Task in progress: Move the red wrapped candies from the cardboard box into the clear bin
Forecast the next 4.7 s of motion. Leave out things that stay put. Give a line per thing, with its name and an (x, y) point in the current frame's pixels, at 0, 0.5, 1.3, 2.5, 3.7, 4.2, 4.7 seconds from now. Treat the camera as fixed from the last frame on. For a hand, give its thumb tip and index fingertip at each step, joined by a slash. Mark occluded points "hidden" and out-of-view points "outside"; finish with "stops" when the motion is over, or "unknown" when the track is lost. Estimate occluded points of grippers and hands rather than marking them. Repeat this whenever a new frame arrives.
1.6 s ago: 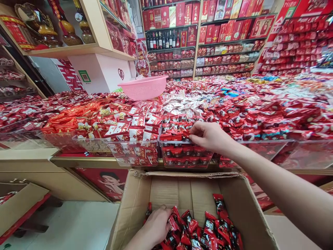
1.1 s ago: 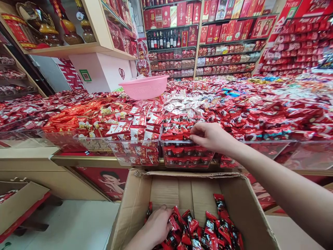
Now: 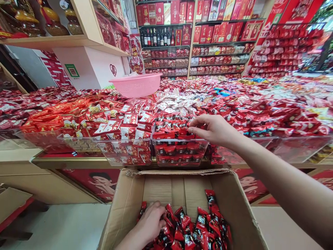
red and black wrapped candy: hidden (192, 176) (201, 170) (190, 130) (194, 129) hidden hidden
left hand: (164, 225)/(166, 221) (187, 179)/(183, 166) (190, 169)/(189, 163) (192, 135)/(188, 136) (192, 134)/(187, 138) (177, 222)/(185, 216) (180, 218)/(184, 212)
right hand: (192, 129)/(191, 129) (189, 188)/(182, 169) (208, 169)/(202, 161) (196, 129)/(190, 130) (208, 135)/(205, 139) (213, 215)/(196, 200) (213, 213)/(203, 203)

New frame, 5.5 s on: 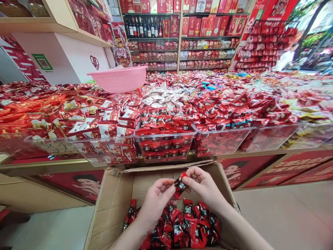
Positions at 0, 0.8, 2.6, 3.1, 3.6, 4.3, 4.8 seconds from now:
red and black wrapped candy: (180, 184) (190, 121) hidden hidden hidden hidden hidden
red and black wrapped candy: hidden hidden hidden (155, 191) (159, 194) (136, 182) (143, 117)
red and black wrapped candy: hidden hidden hidden (176, 199) (173, 185) (182, 147) (157, 113)
left hand: (177, 187)/(176, 181) (173, 200)/(175, 198) (154, 218)/(159, 207) (157, 185)/(155, 178) (171, 194)/(169, 193) (139, 178)/(144, 171) (152, 107)/(148, 110)
right hand: (184, 177)/(187, 178) (194, 116)/(191, 115) (174, 205)/(169, 194) (180, 205)/(177, 200) (176, 183)/(175, 179) (191, 146)/(189, 138) (163, 113)/(160, 114)

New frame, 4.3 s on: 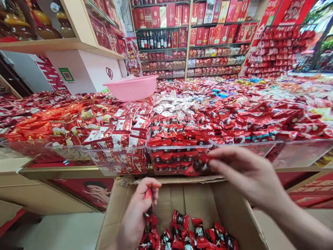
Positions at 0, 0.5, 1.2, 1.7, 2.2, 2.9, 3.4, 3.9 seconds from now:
red and black wrapped candy: (149, 199) (157, 128) (159, 128) (163, 128) (164, 131) hidden hidden hidden
red and black wrapped candy: (200, 165) (172, 124) (172, 131) (174, 134) hidden hidden hidden hidden
left hand: (152, 195)/(157, 187) (167, 118)/(162, 122) (161, 131)/(171, 124) (158, 134)/(168, 128) (160, 132)/(167, 127) (156, 126)/(159, 128) (155, 125)/(160, 124) (164, 134)/(167, 135)
right hand: (211, 164)/(209, 155) (178, 125)/(174, 125) (176, 133)/(172, 133) (173, 133)/(170, 133) (172, 137)/(168, 138) (171, 126)/(168, 126) (171, 128)/(170, 128) (177, 127)/(173, 128)

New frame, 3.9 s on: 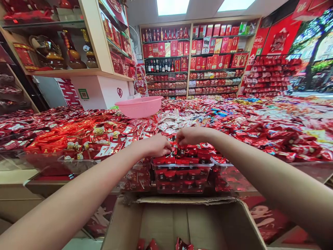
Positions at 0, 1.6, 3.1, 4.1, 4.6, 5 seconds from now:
red and black wrapped candy: hidden hidden hidden outside (188, 203) (189, 166)
left hand: (170, 152)/(173, 152) (181, 155)/(182, 153) (185, 148)/(187, 149) outside unknown
right hand: (182, 145)/(178, 146) (187, 149)/(185, 149) (197, 141)/(194, 143) outside unknown

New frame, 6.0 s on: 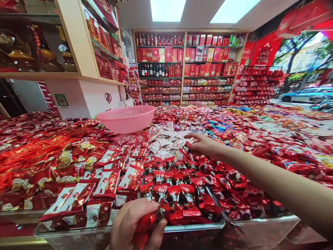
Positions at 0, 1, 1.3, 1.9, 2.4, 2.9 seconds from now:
red and black wrapped candy: (187, 149) (179, 163) (179, 165) (181, 168) hidden hidden
red and black wrapped candy: (149, 222) (154, 226) (155, 223) (148, 212) (170, 174) (152, 164)
left hand: (156, 219)/(154, 208) (162, 223)/(162, 212) (163, 222)/(162, 212) (158, 212)/(154, 199) (164, 191)/(153, 161) (127, 190)/(115, 174)
right hand: (189, 149)/(184, 143) (183, 168)/(181, 162) (183, 170)/(179, 160) (179, 165)/(179, 163) (175, 171)/(181, 174) (158, 167)/(157, 161)

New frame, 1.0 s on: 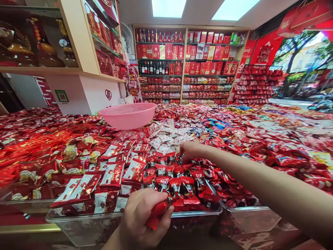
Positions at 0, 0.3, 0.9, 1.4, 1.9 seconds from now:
red and black wrapped candy: (159, 209) (159, 207) (153, 197) (172, 165) (154, 158)
left hand: (165, 208)/(166, 197) (166, 206)/(166, 197) (161, 197)/(159, 186) (167, 179)/(156, 153) (134, 177)/(122, 164)
right hand: (184, 162)/(181, 156) (184, 164)/(179, 155) (180, 158)/(180, 157) (177, 162)/(182, 165) (160, 160)/(158, 155)

